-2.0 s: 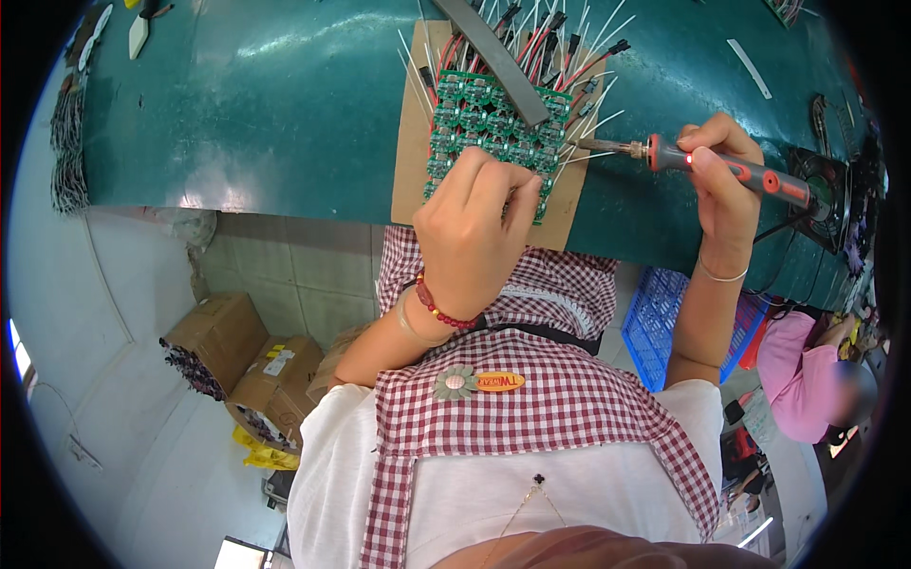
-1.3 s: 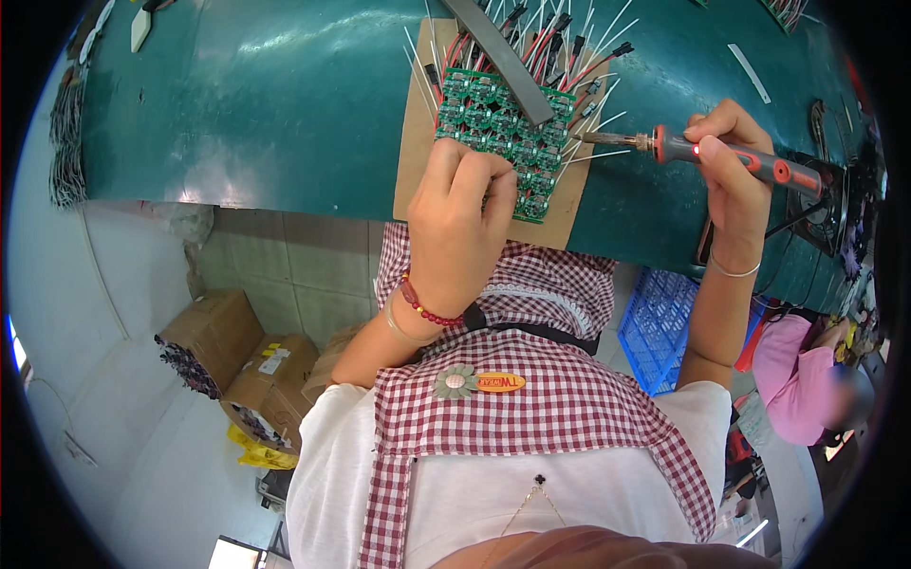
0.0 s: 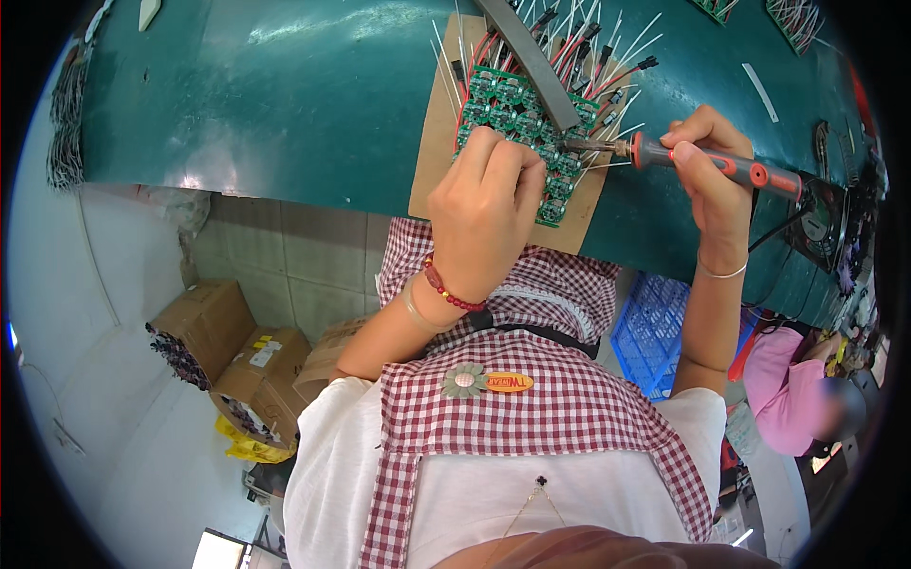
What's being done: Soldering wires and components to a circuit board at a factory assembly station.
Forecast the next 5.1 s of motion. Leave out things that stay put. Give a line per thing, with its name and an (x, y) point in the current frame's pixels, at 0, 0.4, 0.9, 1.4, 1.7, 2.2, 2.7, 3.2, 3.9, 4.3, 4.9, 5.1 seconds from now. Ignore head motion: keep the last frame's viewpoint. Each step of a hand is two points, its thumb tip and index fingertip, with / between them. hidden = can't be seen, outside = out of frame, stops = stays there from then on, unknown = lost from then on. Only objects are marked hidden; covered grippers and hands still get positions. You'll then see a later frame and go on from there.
gray and red soldering iron: (678, 159) (686, 163) (664, 176) (667, 177) (662, 171) (654, 168) (644, 155) (653, 153) (670, 159) (654, 157) (643, 142) (644, 135)
thin solder wire: hidden hidden hidden hidden (529, 141) (509, 142) hidden hidden (471, 139) (499, 148) hidden hidden
left hand: (530, 168)/(524, 167) (528, 172)/(524, 169) (505, 157)/(504, 158) (509, 153)/(507, 157) (511, 149)/(508, 148) (490, 155)/(482, 157) (495, 159)/(484, 159) (492, 157)/(484, 159) (468, 149)/(454, 154) (483, 159)/(472, 165) (489, 158)/(478, 158) (486, 154)/(477, 158)
right hand: (678, 145)/(671, 148) (688, 151)/(680, 147) (658, 167)/(655, 161) (659, 172)/(655, 160) (654, 167)/(648, 156) (646, 163)/(643, 152) (638, 151)/(633, 141) (653, 150)/(647, 140) (669, 153)/(665, 147) (655, 150)/(648, 144) (636, 137)/(634, 130) (630, 139)/(628, 126)

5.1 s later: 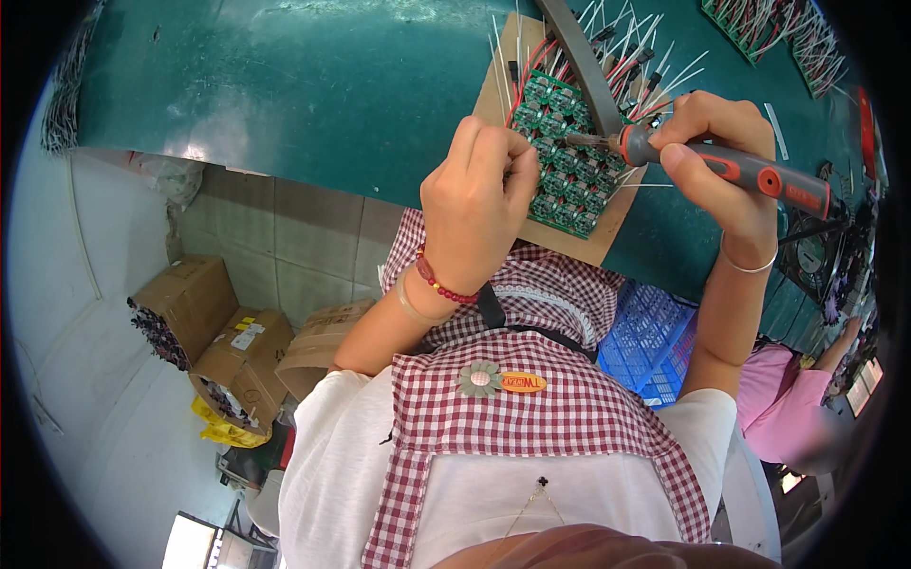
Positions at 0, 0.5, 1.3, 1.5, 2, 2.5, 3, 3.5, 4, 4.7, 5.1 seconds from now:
gray and red soldering iron: (688, 156) (683, 162) (691, 178) (672, 172) (661, 156) (663, 162) (687, 191) (626, 232) (605, 237) (606, 237) (652, 251)
thin solder wire: hidden hidden (524, 147) (523, 145) (512, 144) (501, 144) (491, 143) (509, 144) (514, 140) (513, 140) (523, 149)
left hand: (521, 151)/(514, 154) (516, 153)/(509, 159) (507, 160)/(497, 162) (506, 157)/(494, 162) (511, 150)/(500, 154) (514, 149)/(502, 155) (484, 151)/(472, 152) (499, 157)/(480, 160) (504, 153)/(488, 155) (499, 151)/(489, 155) (507, 156)/(497, 160)
right hand: (676, 158)/(672, 146) (666, 163)/(669, 156) (690, 174)/(685, 165) (670, 165)/(664, 156) (658, 150)/(653, 144) (660, 155)/(655, 149) (698, 195)/(695, 179) (610, 232)/(633, 214) (593, 233)/(611, 219) (591, 230)/(612, 215) (647, 254)/(673, 245)

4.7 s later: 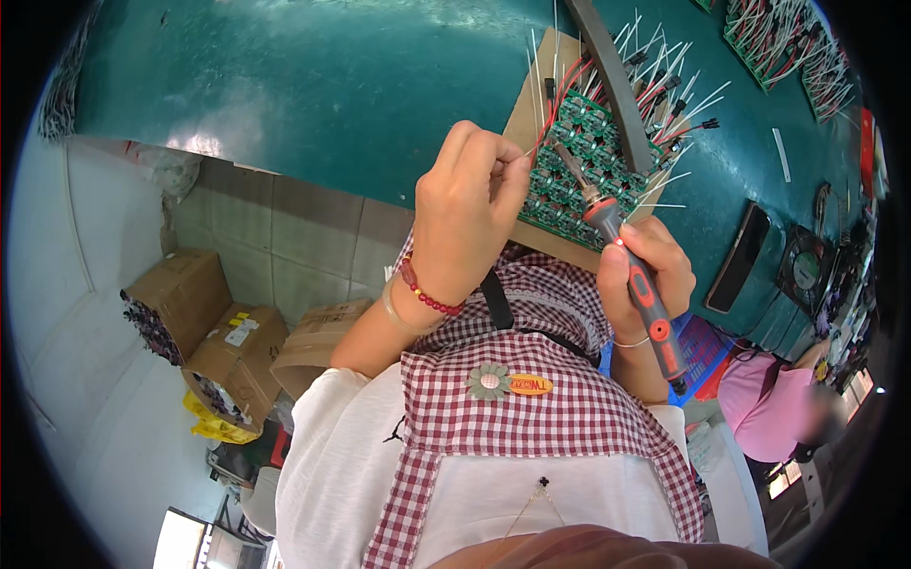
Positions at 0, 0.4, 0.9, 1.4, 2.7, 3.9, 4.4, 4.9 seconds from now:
gray and red soldering iron: (621, 249) (664, 264) (633, 261) (643, 267) (653, 270) (660, 278) (648, 279) (652, 275)
left hand: (519, 159)/(509, 163) (527, 165)/(517, 168) (541, 172)/(532, 173) (535, 170)/(532, 171) (554, 174)/(554, 174) (579, 178)/(581, 176) (584, 181)/(583, 180) (573, 176)/(579, 171)
right hand: (605, 241)/(628, 229) (658, 267)/(684, 259) (618, 255)/(640, 244) (633, 263)/(653, 253) (644, 264)/(662, 257) (653, 273)/(669, 268) (638, 271)/(652, 268) (642, 269)/(659, 262)

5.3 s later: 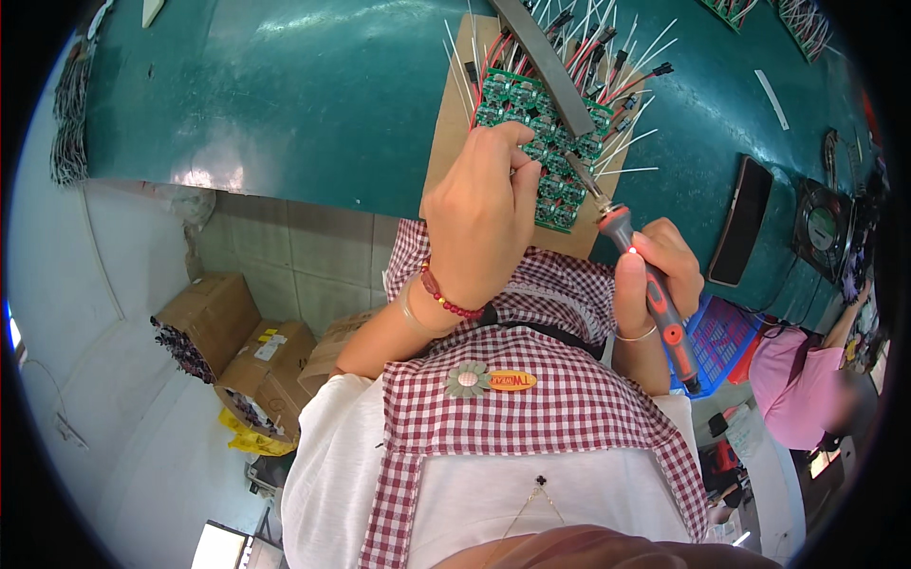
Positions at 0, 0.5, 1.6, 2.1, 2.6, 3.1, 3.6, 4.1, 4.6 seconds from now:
gray and red soldering iron: (633, 253) (660, 274) (654, 263) (642, 258) (642, 258) (622, 253) (652, 270) (650, 239) (764, 212)
thin solder wire: hidden hidden hidden hidden hidden hidden hidden (601, 268) (505, 217)
left hand: (526, 162)/(518, 136) (523, 167)/(520, 137) (546, 160)/(546, 134) unknown
right hand: (624, 249)/(641, 239) (652, 276)/(671, 267) (652, 258)/(666, 249) (636, 248)/(649, 241) (640, 252)/(654, 243) (615, 247)/(625, 239) (647, 275)/(668, 259) (601, 277)/(646, 267) (794, 269)/(781, 207)

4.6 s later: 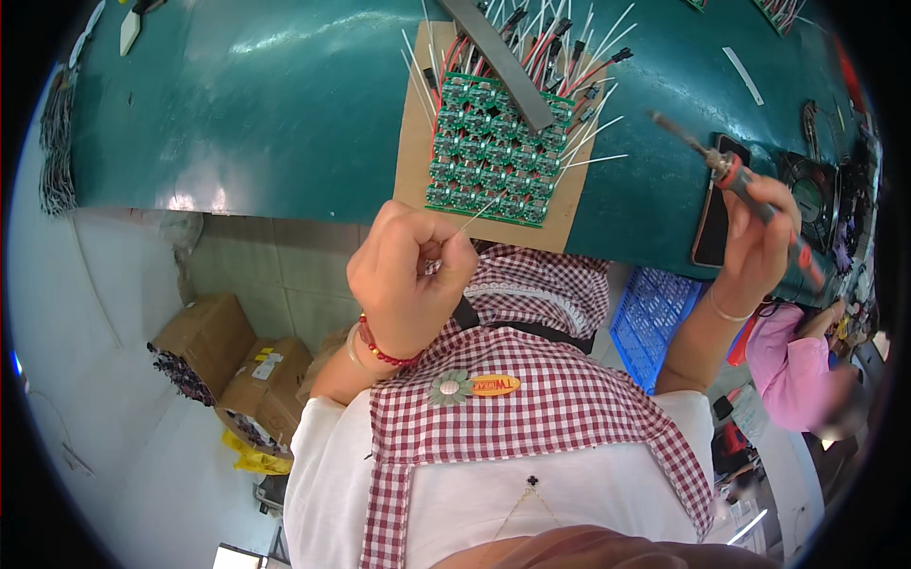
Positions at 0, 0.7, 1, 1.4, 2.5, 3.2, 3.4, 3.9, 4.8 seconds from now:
gray and red soldering iron: (743, 188) (685, 133) (683, 130) (681, 129) (693, 137) (649, 201) (641, 202) (638, 222) (670, 238)
thin solder wire: (477, 216) (485, 200) (486, 201) (489, 191) (488, 193) (489, 191) (492, 189) (500, 185) (484, 190)
left hand: (456, 230)/(444, 234) (461, 226)/(447, 230) (463, 225)/(451, 230) (458, 214)/(453, 218) (459, 217)/(457, 222) (472, 215)/(460, 222) (478, 213)/(467, 220) (479, 208)/(474, 217) (463, 218)/(454, 226)
right hand: (780, 243)/(761, 181) (688, 119)/(678, 119) (686, 116)/(674, 114) (680, 114)/(669, 116) (695, 119)/(685, 119) (649, 186)/(646, 181) (638, 186)/(636, 182) (625, 210)/(637, 205) (674, 241)/(680, 225)

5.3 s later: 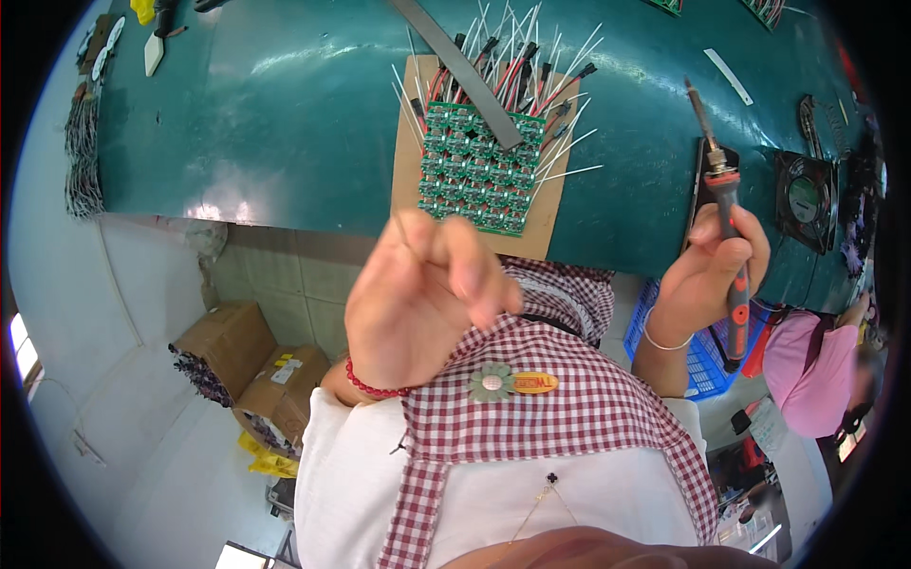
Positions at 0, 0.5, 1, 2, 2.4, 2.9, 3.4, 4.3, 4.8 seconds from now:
gray and red soldering iron: (727, 211) (743, 248) (764, 261) (613, 248) (581, 229) (577, 229) (581, 228) (579, 230) (600, 201)
thin solder wire: (407, 242) (184, 451) outside (438, 178) (456, 166) (461, 163) stops
left hand: (405, 226)/(427, 249) (272, 504)/(304, 511) outside (427, 189)/(412, 196) (446, 177)/(432, 181) stops
right hand: (741, 252)/(733, 204) (755, 268)/(753, 227) (776, 268)/(773, 231) (601, 242)/(613, 226) (565, 216)/(576, 203) (562, 220)/(572, 207) (567, 216)/(579, 203) (569, 222)/(580, 206) (588, 190)/(595, 175)

